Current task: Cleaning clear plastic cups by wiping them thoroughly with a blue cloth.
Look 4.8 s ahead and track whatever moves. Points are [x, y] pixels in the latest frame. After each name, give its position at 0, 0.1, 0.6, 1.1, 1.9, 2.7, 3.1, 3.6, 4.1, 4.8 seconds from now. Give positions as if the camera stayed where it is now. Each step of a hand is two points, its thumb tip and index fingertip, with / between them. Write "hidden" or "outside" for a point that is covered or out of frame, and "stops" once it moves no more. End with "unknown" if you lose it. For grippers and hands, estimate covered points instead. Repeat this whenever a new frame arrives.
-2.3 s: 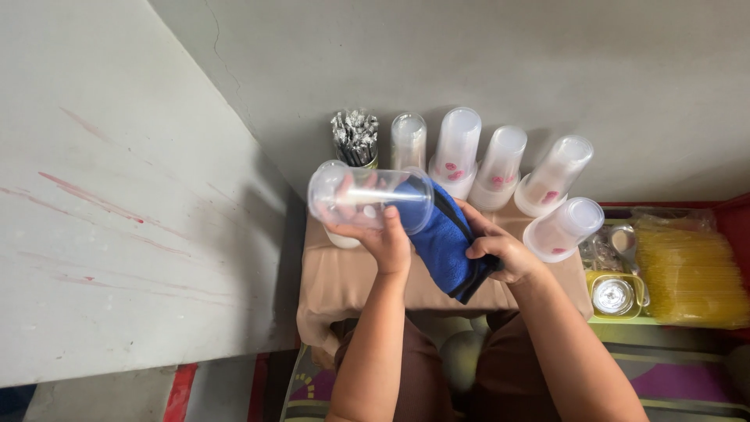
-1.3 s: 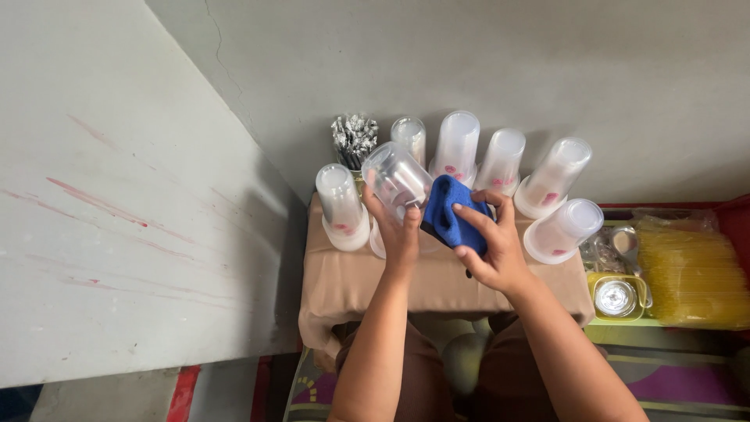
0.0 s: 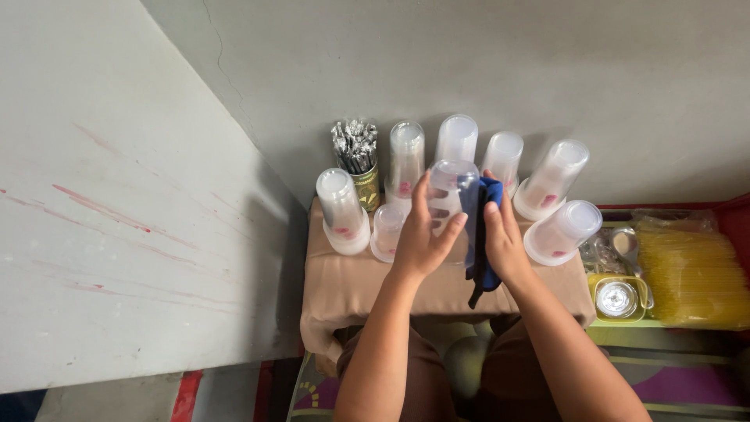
clear plastic cup: [451, 209] [461, 215] [467, 221] [445, 212] [467, 225] [460, 220] [452, 212] [467, 223] [450, 212] [464, 222]
blue cloth with black trim: [484, 232] [490, 233] [499, 226] [472, 215] [504, 220] [492, 225] [487, 237] [497, 229] [479, 226] [495, 229]
left hand: [466, 215]/[428, 174] [473, 221]/[437, 178] [481, 225]/[451, 185] [448, 206]/[425, 178] [479, 219]/[455, 183] [475, 221]/[445, 176] [458, 214]/[429, 172] [481, 225]/[455, 176] [460, 213]/[431, 175] [478, 230]/[446, 186]
right hand: [491, 203]/[488, 171] [502, 199]/[497, 172] [525, 161]/[513, 166] [466, 222]/[475, 179] [518, 191]/[530, 163] [503, 216]/[501, 174] [491, 219]/[491, 175] [506, 212]/[504, 175] [472, 224]/[475, 182] [508, 209]/[507, 167]

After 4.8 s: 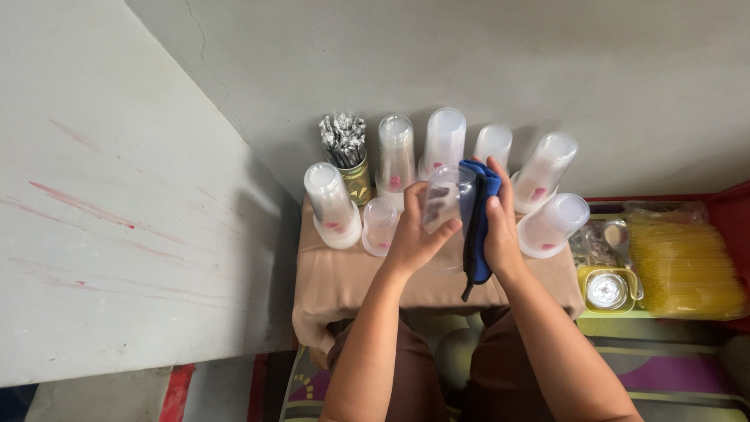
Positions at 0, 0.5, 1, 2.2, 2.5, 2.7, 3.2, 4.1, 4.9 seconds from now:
clear plastic cup: [449, 215] [435, 213] [428, 213] [423, 216] [427, 220] [432, 222] [419, 218] [411, 223] [431, 223]
blue cloth with black trim: [479, 220] [468, 220] [463, 221] [449, 224] [457, 223] [461, 223] [450, 225] [441, 227] [460, 223]
left hand: [462, 222]/[431, 179] [456, 218]/[433, 181] [446, 212]/[419, 187] [432, 197]/[418, 181] [432, 196]/[421, 183] [438, 199]/[425, 185] [436, 204]/[409, 190] [427, 203]/[399, 189] [449, 208]/[423, 185]
right hand: [491, 200]/[491, 159] [466, 214]/[485, 163] [462, 216]/[470, 166] [443, 217]/[457, 172] [454, 210]/[465, 166] [463, 205]/[470, 164] [454, 214]/[458, 172] [443, 214]/[450, 172] [464, 212]/[472, 169]

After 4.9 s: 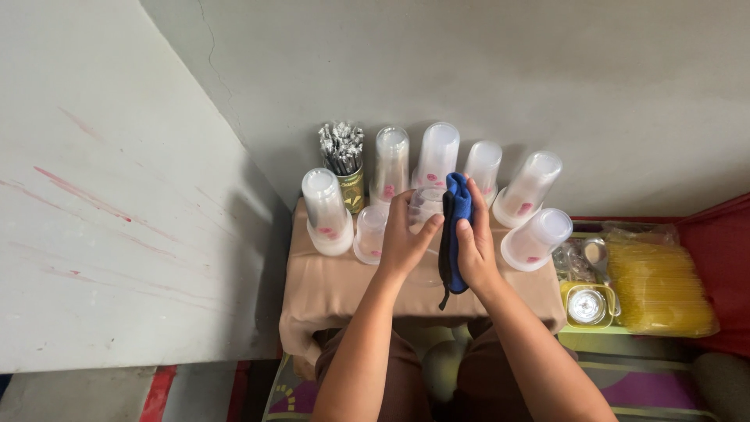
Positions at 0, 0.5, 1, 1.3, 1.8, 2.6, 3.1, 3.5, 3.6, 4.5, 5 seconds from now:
clear plastic cup: [427, 231] [434, 233] [429, 231] [434, 236] [432, 232] [413, 231] [423, 235] [435, 236] [435, 235] [449, 242] [433, 254]
blue cloth with black trim: [455, 231] [464, 234] [458, 234] [463, 233] [462, 228] [440, 229] [452, 232] [463, 229] [463, 229] [482, 237] [467, 234]
left hand: [445, 216]/[420, 193] [440, 212]/[428, 194] [444, 213]/[425, 196] [443, 213]/[422, 194] [450, 216]/[424, 189] [422, 210]/[405, 187] [447, 229]/[414, 197] [455, 237]/[436, 193] [457, 238]/[437, 193] [474, 248]/[453, 212] [434, 218]/[457, 226]
right hand: [459, 220]/[468, 179] [475, 214]/[478, 179] [457, 226]/[467, 184] [473, 213]/[476, 176] [469, 213]/[479, 176] [436, 221]/[450, 178] [461, 214]/[462, 177] [476, 211]/[476, 178] [472, 213]/[474, 179] [463, 223]/[470, 195] [454, 239]/[461, 211]

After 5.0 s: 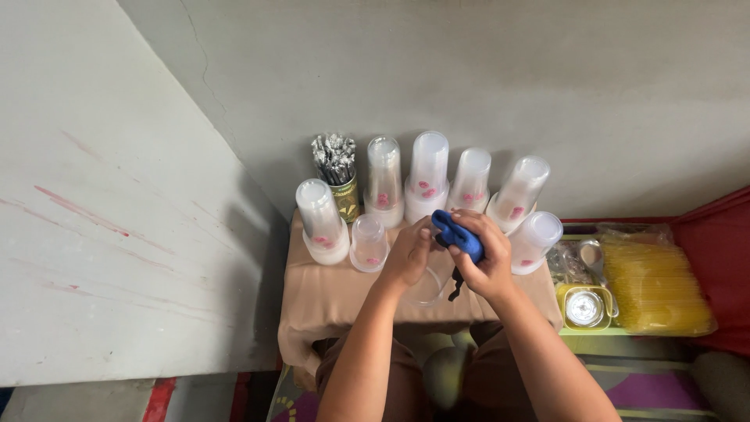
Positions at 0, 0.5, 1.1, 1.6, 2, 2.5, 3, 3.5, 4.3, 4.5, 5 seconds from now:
clear plastic cup: [427, 260] [413, 252] [410, 240] [387, 234] [412, 234] [410, 229] [422, 228] [423, 225] [403, 224] [400, 223] [406, 225]
blue cloth with black trim: [458, 239] [440, 235] [437, 235] [414, 233] [440, 230] [477, 222] [454, 232] [457, 233] [446, 231] [447, 231] [436, 234]
left hand: [426, 225]/[450, 232] [410, 221]/[429, 221] [422, 238]/[412, 209] [400, 215]/[376, 202] [440, 243]/[401, 201] [414, 212]/[394, 191] [417, 210]/[411, 195] [420, 214]/[404, 188] [425, 222]/[389, 193] [420, 220]/[385, 195] [430, 227]/[391, 195]
right hand: [445, 245]/[451, 217] [428, 244]/[439, 211] [446, 227]/[450, 187] [401, 248]/[419, 200] [444, 221]/[455, 190] [500, 191]/[478, 186] [443, 231]/[460, 186] [446, 227]/[459, 187] [461, 216]/[455, 189] [465, 208]/[463, 182] [435, 230]/[442, 192]

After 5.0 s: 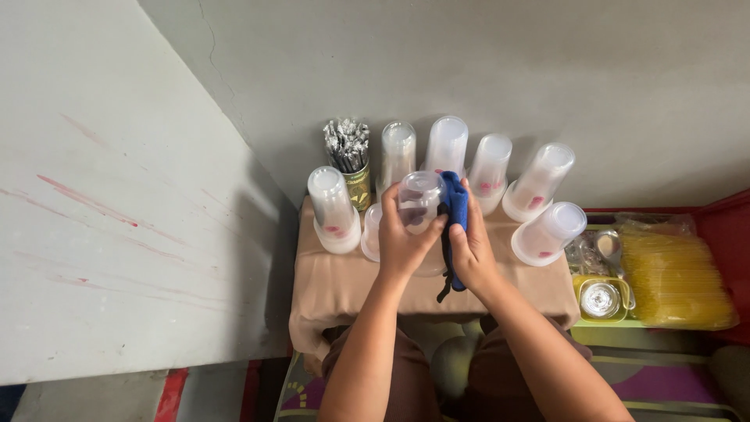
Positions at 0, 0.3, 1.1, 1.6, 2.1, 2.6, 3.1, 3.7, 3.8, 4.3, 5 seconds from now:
clear plastic cup: [423, 217] [419, 218] [432, 226] [419, 219] [436, 229] [449, 221] [436, 217] [437, 221] [447, 224] [469, 230] [476, 224]
blue cloth with black trim: [455, 227] [451, 226] [465, 230] [444, 225] [470, 233] [482, 226] [480, 231] [468, 250] [470, 248] [483, 242] [485, 242]
left hand: [448, 220]/[407, 185] [444, 219]/[406, 187] [436, 215]/[422, 197] [414, 201]/[409, 185] [415, 206]/[418, 195] [458, 213]/[441, 181] [418, 202]/[415, 177] [449, 248]/[407, 193] [460, 253]/[418, 193] [482, 257]/[453, 188] [478, 257]/[452, 186]
right hand: [455, 224]/[462, 183] [453, 232]/[454, 186] [477, 217]/[473, 177] [441, 238]/[451, 191] [472, 214]/[474, 177] [485, 211]/[494, 174] [483, 210]/[491, 179] [481, 207]/[457, 216] [477, 208]/[463, 208] [490, 200]/[479, 207] [488, 209]/[476, 202]

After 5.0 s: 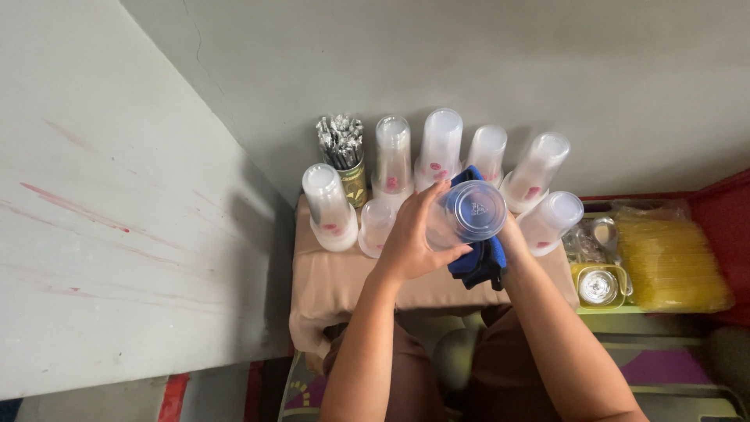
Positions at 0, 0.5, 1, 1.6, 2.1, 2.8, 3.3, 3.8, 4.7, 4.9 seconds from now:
clear plastic cup: [466, 217] [461, 212] [453, 214] [459, 212] [438, 191] [446, 192] [431, 184] [428, 182] [430, 190] [414, 180]
blue cloth with black trim: [477, 234] [475, 234] [472, 233] [479, 229] [462, 235] [476, 214] [462, 218] [459, 218] [454, 220] [448, 220]
left hand: [470, 249]/[441, 179] [475, 251]/[440, 176] [474, 251]/[437, 175] [471, 242]/[438, 178] [471, 232]/[411, 175] [474, 234]/[425, 185] [465, 223]/[408, 176] [450, 209]/[406, 164] [466, 225]/[409, 189] [461, 216]/[391, 170]
right hand: [479, 201]/[467, 194] [478, 197]/[469, 191] [472, 195]/[467, 187] [484, 193]/[483, 180] [472, 194]/[461, 188] [492, 179]/[502, 169] [477, 190]/[489, 171] [471, 194]/[481, 175] [465, 193]/[474, 174] [453, 197]/[473, 174]

